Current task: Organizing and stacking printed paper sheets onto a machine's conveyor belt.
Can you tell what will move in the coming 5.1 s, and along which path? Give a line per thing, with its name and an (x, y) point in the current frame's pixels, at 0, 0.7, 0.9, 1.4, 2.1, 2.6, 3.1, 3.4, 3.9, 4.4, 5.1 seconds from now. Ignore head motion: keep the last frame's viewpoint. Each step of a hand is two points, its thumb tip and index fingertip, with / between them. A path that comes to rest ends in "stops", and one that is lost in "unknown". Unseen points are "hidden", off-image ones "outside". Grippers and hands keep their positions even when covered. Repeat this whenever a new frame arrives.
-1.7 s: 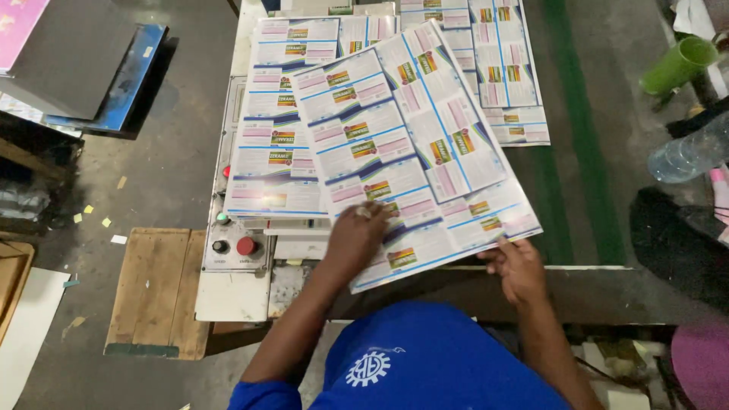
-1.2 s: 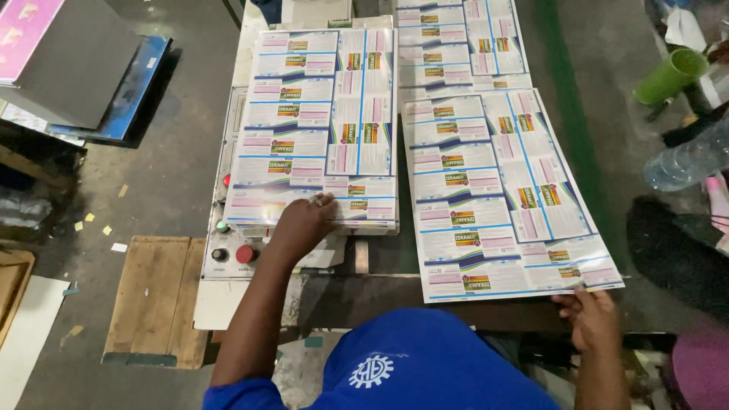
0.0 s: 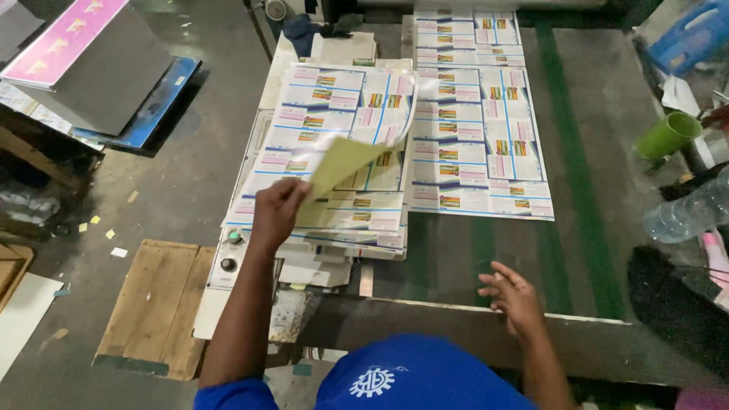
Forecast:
printed label sheet: (330, 139) (386, 179) (446, 188) (489, 184) (480, 108) (480, 108) (480, 108) hidden hidden hidden hidden
printed label sheet: (359, 211) (359, 211) (359, 211) (338, 149) (353, 152) (420, 184) (487, 202) (485, 180) (475, 113) stops
printed label sheet: hidden hidden hidden hidden hidden (298, 143) (329, 145) (337, 145) (342, 144) (403, 191) (492, 210)
printed label sheet: hidden hidden hidden hidden hidden hidden hidden hidden hidden (281, 147) (328, 136)
left hand: (315, 195)/(313, 197) (417, 281)/(419, 261) (380, 256)/(379, 235) (341, 232)/(344, 228) (374, 252)/(378, 242) (383, 248)/(383, 231) (339, 231)/(338, 217) (340, 214)/(341, 210) (351, 239)/(353, 230) (398, 258)/(395, 251) (330, 221)/(332, 220)
right hand: (500, 277)/(496, 265) (473, 273)/(466, 269) (516, 285)/(515, 278) (539, 281)/(536, 275) (466, 260)/(464, 248) (501, 267)/(498, 258) (554, 297)/(556, 289) (536, 261)/(535, 255) (491, 254)/(491, 243) (486, 265)/(480, 257) (552, 304)/(553, 298)

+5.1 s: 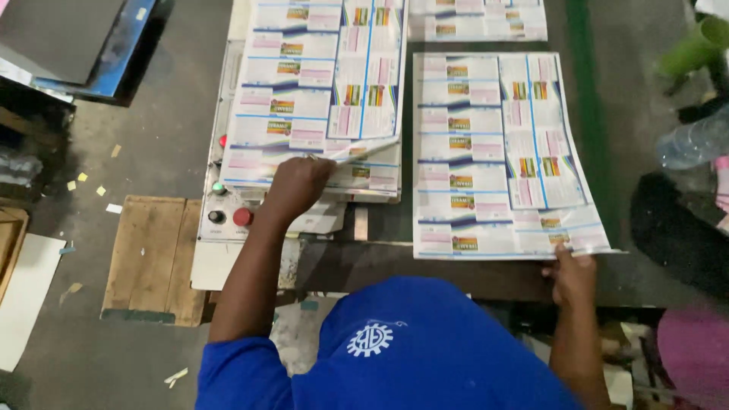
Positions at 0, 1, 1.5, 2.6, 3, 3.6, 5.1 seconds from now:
printed label sheet: (501, 154) (508, 38) (508, 38) hidden hidden hidden hidden
printed label sheet: (319, 80) (381, 121) (498, 136) (517, 75) (517, 75) (517, 75) hidden
printed label sheet: hidden (262, 104) (262, 104) (350, 106) (411, 131) (511, 160) (515, 44)
printed label sheet: hidden hidden hidden (294, 108) (294, 108) (294, 108) (438, 142)
left hand: (329, 176)/(331, 175) (439, 234)/(437, 217) (348, 200)/(343, 174) (372, 190)/(375, 181) (432, 235)/(430, 214) (340, 188)/(345, 173) (396, 206)/(394, 198)
right hand: (559, 246)/(560, 241) (448, 215)/(441, 209) (551, 239)/(548, 233) (501, 220)/(499, 209) (475, 217)/(469, 212) (560, 255)/(558, 251) (507, 219)/(502, 214)

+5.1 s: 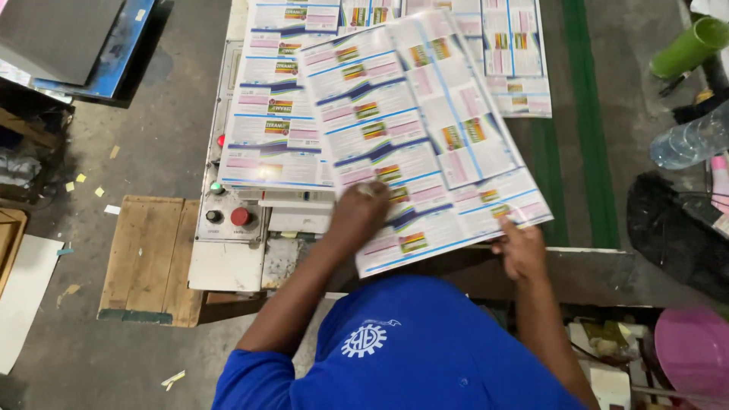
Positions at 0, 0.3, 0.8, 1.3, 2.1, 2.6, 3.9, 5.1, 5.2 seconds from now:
printed label sheet: (416, 146) (499, 149) (498, 149) (506, 70) (506, 70) (506, 70) hidden hidden hidden
printed label sheet: (273, 97) (273, 97) (319, 98) (320, 89) (377, 124) (493, 142) (503, 55) hidden hidden
printed label sheet: hidden hidden hidden hidden (263, 108) (263, 108) (372, 125) (493, 111) (493, 113)
left hand: (390, 207)/(387, 199) (339, 195)/(335, 175) (333, 176)/(329, 177) (314, 172)/(313, 167) (413, 228)/(415, 214) (354, 202)/(341, 165) (414, 228)/(420, 212) (346, 202)/(327, 168) (332, 197)/(327, 170)
right hand: (501, 219)/(497, 213) (552, 244)/(551, 239) (534, 244)/(530, 239) (533, 216)/(536, 207) (449, 213)/(440, 205) (547, 242)/(545, 236) (433, 223)/(426, 211) (545, 201)/(540, 201) (543, 202)/(539, 201)

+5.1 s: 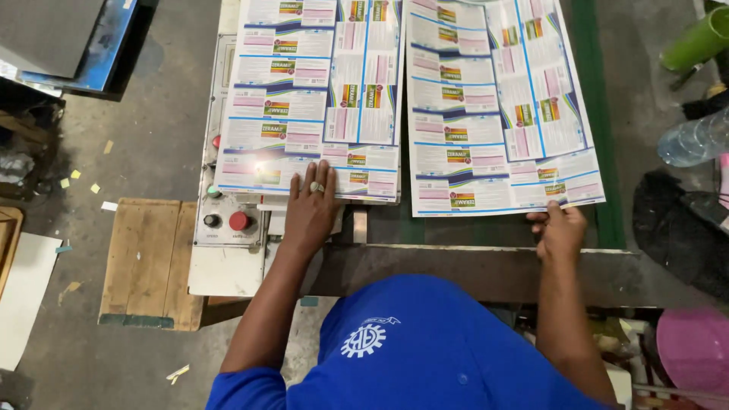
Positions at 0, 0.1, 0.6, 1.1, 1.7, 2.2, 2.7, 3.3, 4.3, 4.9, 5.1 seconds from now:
printed label sheet: (499, 108) (499, 110) (482, 47) (497, 7) (497, 7) (497, 7) hidden hidden hidden hidden hidden
printed label sheet: (313, 93) (313, 93) (315, 84) (377, 112) (505, 128) (486, 84) outside outside outside hidden hidden
printed label sheet: hidden hidden hidden (252, 97) (252, 97) (313, 79) (309, 74) (478, 127) (449, 14) stops
printed label sheet: hidden hidden hidden hidden hidden hidden hidden (306, 81) (312, 87) (421, 131) (478, 141)
left hand: (347, 203)/(328, 168) (333, 198)/(327, 170) (316, 190)/(321, 187) (410, 220)/(417, 203) (339, 194)/(328, 160) (324, 175)/(316, 181) (338, 174)/(347, 159) (358, 198)/(345, 160) (322, 190)/(326, 179) (368, 209)/(365, 186) (335, 207)/(323, 169)
right hand: (552, 200)/(546, 200) (550, 201)/(545, 200) (529, 130)/(524, 127) (443, 207)/(437, 195) (565, 222)/(565, 215) (537, 154)/(533, 151) (470, 191)/(469, 177) (526, 225)/(529, 215) (506, 199)/(505, 187) (509, 209)/(509, 201) (549, 230)/(550, 222)

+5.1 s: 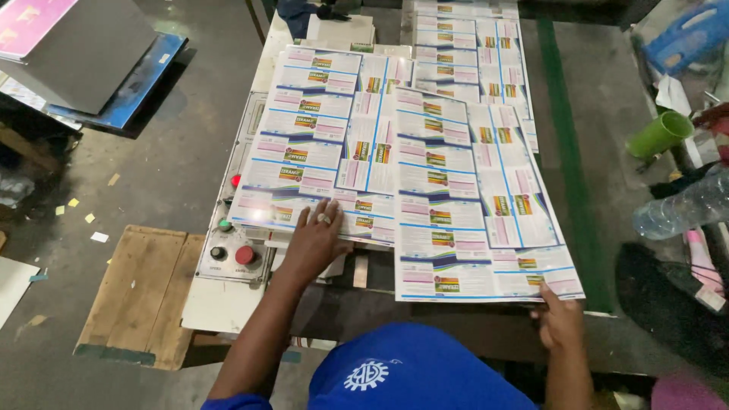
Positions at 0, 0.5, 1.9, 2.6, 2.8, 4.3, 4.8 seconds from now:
printed label sheet: (321, 137) (356, 146) (497, 193) (492, 187) (492, 174) (469, 111) hidden
printed label sheet: hidden hidden (344, 140) (352, 143) (354, 139) (502, 207) (502, 168)
left hand: (346, 248)/(339, 211) (330, 217)/(332, 215) (350, 250)/(351, 215) (342, 231)/(337, 232) (333, 226)/(336, 224) (337, 219)/(338, 215) (330, 217)/(330, 212)
right hand: (543, 286)/(543, 279) (539, 286)/(539, 282) (547, 291)/(544, 286) (533, 270)/(530, 266) (530, 247)/(525, 247) (554, 304)/(550, 299) (538, 250)/(534, 247)

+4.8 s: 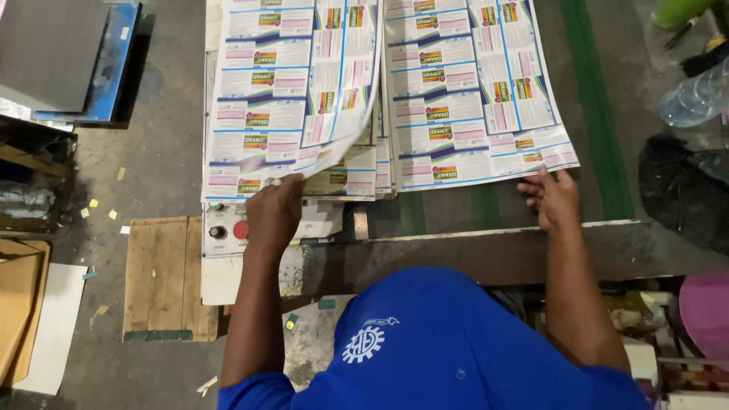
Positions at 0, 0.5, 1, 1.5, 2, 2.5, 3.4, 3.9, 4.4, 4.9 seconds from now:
printed label sheet: (475, 89) (484, 36) (484, 36) hidden hidden hidden hidden hidden hidden hidden
printed label sheet: (294, 91) (336, 119) (438, 122) (487, 135) (473, 88) (473, 46) (473, 46) hidden hidden hidden
printed label sheet: hidden (227, 119) (227, 119) (293, 101) (294, 99) (326, 111) (484, 138) (463, 94) (391, 34) (391, 34)
printed label sheet: hidden hidden hidden hidden hidden (221, 122) (287, 92) (287, 97) (287, 105) (402, 161)
left hand: (301, 184)/(300, 179) (404, 216)/(409, 200) (352, 206)/(343, 178) (315, 182)/(316, 179) (309, 187)/(311, 182) (390, 213)/(397, 194) (307, 195)/(310, 186) (310, 200)/(313, 193) (340, 199)/(347, 183) (372, 213)/(366, 192)
right hand: (542, 169)/(538, 166) (443, 221)/(437, 202) (538, 198)/(535, 191) (568, 225)/(567, 219) (537, 152)/(533, 151) (453, 213)/(448, 198) (583, 223)/(581, 217) (553, 166)/(551, 159) (466, 202)/(461, 189) (514, 207)/(511, 199)

